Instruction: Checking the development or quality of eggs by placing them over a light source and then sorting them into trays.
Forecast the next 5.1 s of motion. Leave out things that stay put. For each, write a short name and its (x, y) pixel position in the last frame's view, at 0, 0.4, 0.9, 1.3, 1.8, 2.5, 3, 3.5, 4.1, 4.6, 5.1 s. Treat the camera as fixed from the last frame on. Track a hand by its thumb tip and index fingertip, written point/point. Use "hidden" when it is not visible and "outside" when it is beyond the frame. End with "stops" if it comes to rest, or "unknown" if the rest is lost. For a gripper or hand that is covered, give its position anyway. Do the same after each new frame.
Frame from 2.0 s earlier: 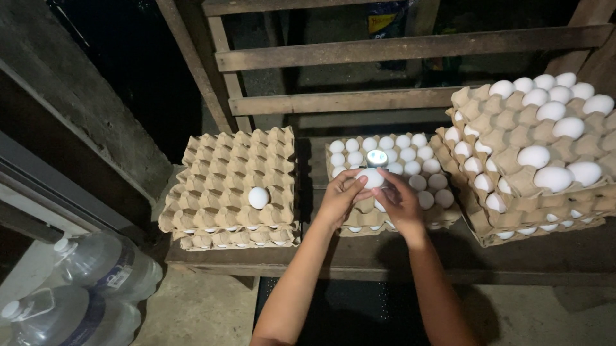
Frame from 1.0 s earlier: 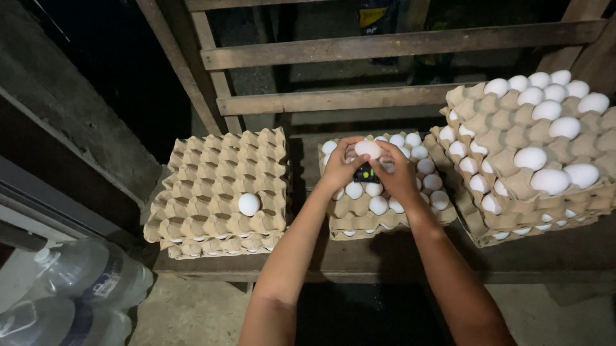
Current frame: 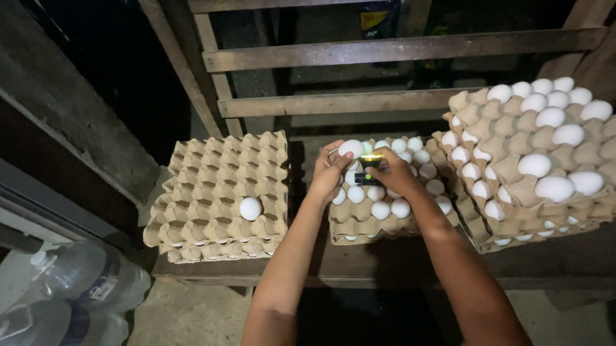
white egg: (350, 150) (351, 149) (350, 151) (346, 150) (348, 161) (352, 174) (353, 175) (351, 174) (351, 177) stops
small black LED lamp: (370, 170) (372, 171) (373, 169) (359, 199) stops
left hand: (349, 154)/(343, 142) (351, 154)/(344, 141) (349, 155)/(342, 142) (346, 155)/(339, 141) (347, 168)/(340, 151) (352, 186)/(351, 166) (353, 185)/(348, 167) (352, 185)/(347, 166) (351, 187)/(346, 167) (358, 189)/(353, 169) (356, 190)/(351, 170)
right hand: (367, 170)/(373, 154) (371, 174)/(377, 160) (373, 174)/(380, 161) (361, 202)/(368, 188) (362, 207)/(368, 187) (352, 200)/(364, 168) (351, 200)/(362, 165) (351, 207)/(358, 183) (353, 208)/(365, 178) stops

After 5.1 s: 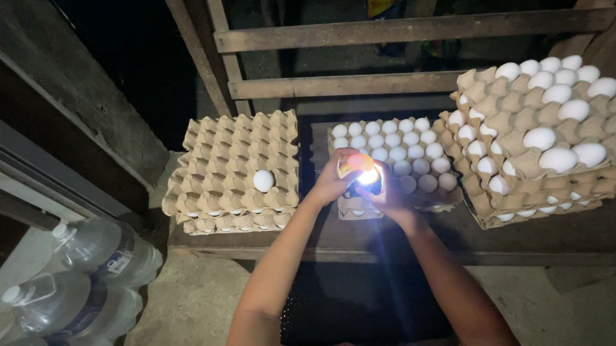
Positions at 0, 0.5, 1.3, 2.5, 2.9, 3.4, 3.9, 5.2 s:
white egg: (360, 162) (358, 163) (356, 158) (368, 165) (372, 165) (378, 163) (464, 146) (596, 130)
left hand: (362, 173)/(357, 153) (361, 174)/(356, 153) (359, 169)/(352, 149) (371, 178)/(364, 156) (373, 178)/(371, 155) (376, 176)/(372, 155) (452, 162)/(450, 134) (569, 141)/(568, 130)
right hand: (357, 189)/(370, 160) (356, 194)/(369, 161) (358, 193)/(374, 161) (369, 182)/(379, 155) (372, 180)/(383, 155) (375, 176)/(388, 153) (451, 163)/(474, 138) (579, 148)/(587, 127)

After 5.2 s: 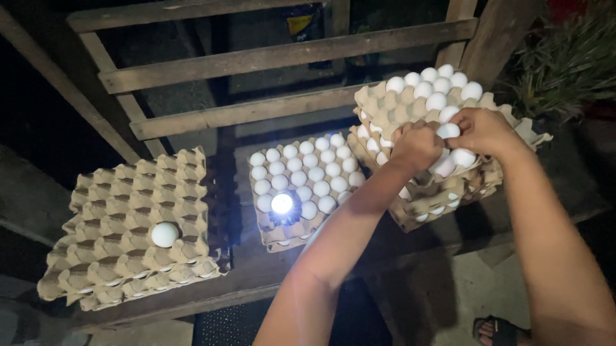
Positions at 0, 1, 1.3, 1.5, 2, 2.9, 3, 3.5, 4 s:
white egg: (309, 210) (309, 210) (309, 210) (309, 210) (309, 210) (319, 189) (314, 187) (275, 195) (273, 197)
left hand: (439, 141)/(439, 130) (307, 159)/(300, 131) (327, 233)/(327, 218) (325, 249)/(323, 234) (318, 242)/(303, 219) (297, 233)/(297, 228) (287, 227)/(287, 222) (270, 207)/(264, 190) (270, 206)/(264, 190)
right hand: (449, 145)/(453, 126) (347, 161)/(354, 141) (339, 204)/(328, 195) (321, 215)/(313, 204) (312, 219)/(306, 200) (321, 204)/(328, 180) (317, 200)/(323, 175) (280, 208)/(281, 183) (276, 210)/(279, 186)

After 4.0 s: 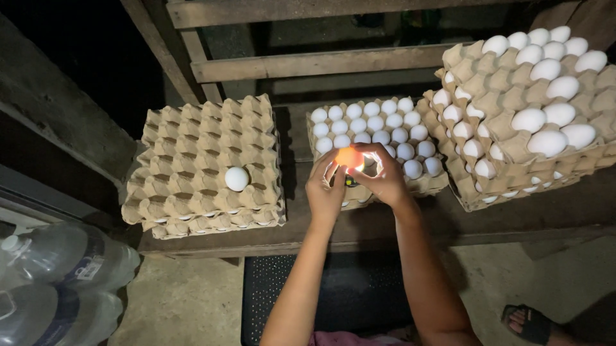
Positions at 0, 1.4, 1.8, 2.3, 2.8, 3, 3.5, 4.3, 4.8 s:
white egg: (349, 158) (356, 155) (360, 148) (360, 147) (362, 148) (363, 147) (355, 153) (355, 157) (326, 161)
left hand: (343, 167)/(338, 150) (349, 168)/(345, 147) (341, 174)/(346, 157) (344, 176)/(347, 158) (349, 179)/(350, 163) (349, 179)/(349, 165) (348, 177)/(340, 151) (353, 184)/(338, 151) (316, 187)/(299, 156)
right hand: (349, 171)/(355, 147) (347, 167)/(361, 143) (353, 163)/(368, 135) (355, 163)/(367, 134) (358, 162)/(374, 138) (359, 159)/(375, 135) (353, 170)/(369, 144) (350, 172)/(365, 149) (318, 177)/(332, 149)

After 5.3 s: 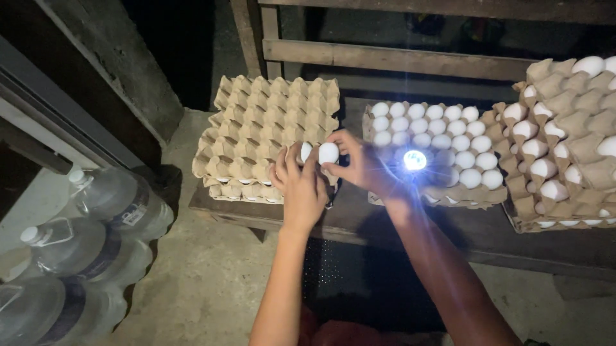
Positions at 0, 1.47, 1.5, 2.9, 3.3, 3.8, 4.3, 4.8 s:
white egg: hidden hidden hidden (477, 178) (447, 163) (417, 153) stops
left hand: (318, 175)/(316, 150) (428, 196)/(442, 172) (438, 201)/(457, 176) (450, 182)/(457, 167) (449, 176)/(448, 151) (418, 168)/(415, 142) (418, 167)/(417, 143) (413, 171)/(417, 143)
right hand: (322, 169)/(327, 144) (460, 162)/(472, 146) (471, 162)/(481, 149) (474, 188)/(479, 180) (462, 174)/(460, 155) (424, 164)/(429, 144) (425, 165)/(429, 145) (422, 170)/(433, 145)

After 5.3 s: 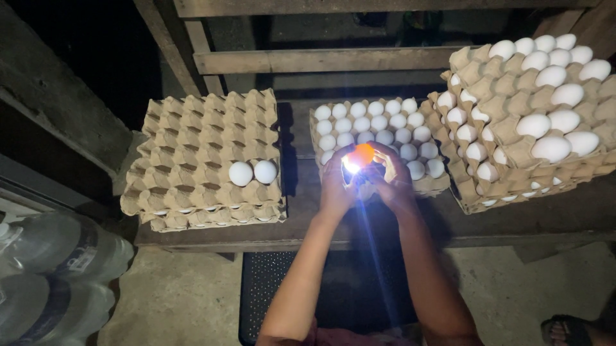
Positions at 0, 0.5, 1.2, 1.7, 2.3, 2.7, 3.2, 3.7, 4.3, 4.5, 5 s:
white egg: (362, 155) (359, 155) (360, 156) (356, 159) (338, 164) (345, 163) (363, 157) (363, 159) (363, 158) (362, 159) (348, 155)
left hand: (360, 173)/(352, 146) (363, 170)/(347, 149) (363, 170)/(350, 147) (358, 171)/(347, 148) (342, 176)/(328, 151) (344, 178)/(332, 148) (350, 179)/(347, 155) (350, 180)/(347, 154) (350, 180)/(346, 154) (350, 180)/(346, 154) (333, 172)/(331, 149)
right hand: (364, 171)/(371, 142) (359, 171)/(366, 144) (356, 172)/(378, 140) (352, 173)/(366, 144) (337, 181)/(339, 166) (342, 179)/(362, 146) (357, 170)/(372, 145) (358, 172)/(370, 145) (358, 172)/(370, 145) (358, 172)/(369, 145) (343, 169)/(359, 142)

